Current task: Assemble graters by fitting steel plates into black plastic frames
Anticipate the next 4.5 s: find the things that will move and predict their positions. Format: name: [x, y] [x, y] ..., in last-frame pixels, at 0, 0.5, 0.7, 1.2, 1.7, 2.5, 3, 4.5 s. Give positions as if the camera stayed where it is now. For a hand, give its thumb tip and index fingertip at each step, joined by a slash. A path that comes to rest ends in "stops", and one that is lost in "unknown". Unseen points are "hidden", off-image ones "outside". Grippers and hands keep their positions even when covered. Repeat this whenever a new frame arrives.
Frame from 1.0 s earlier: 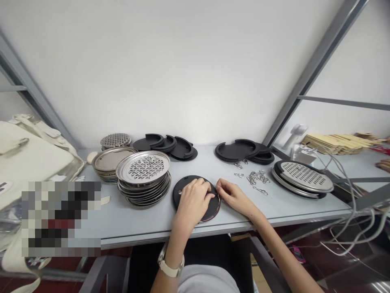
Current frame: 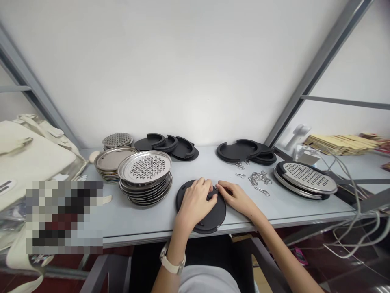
left hand: [214, 194]/[212, 194] [214, 195]/[211, 193] [214, 194]/[212, 193] [215, 194]/[212, 193] [214, 194]/[212, 193] [215, 194]/[211, 193] [216, 193]/[215, 189] [216, 193]/[217, 187]

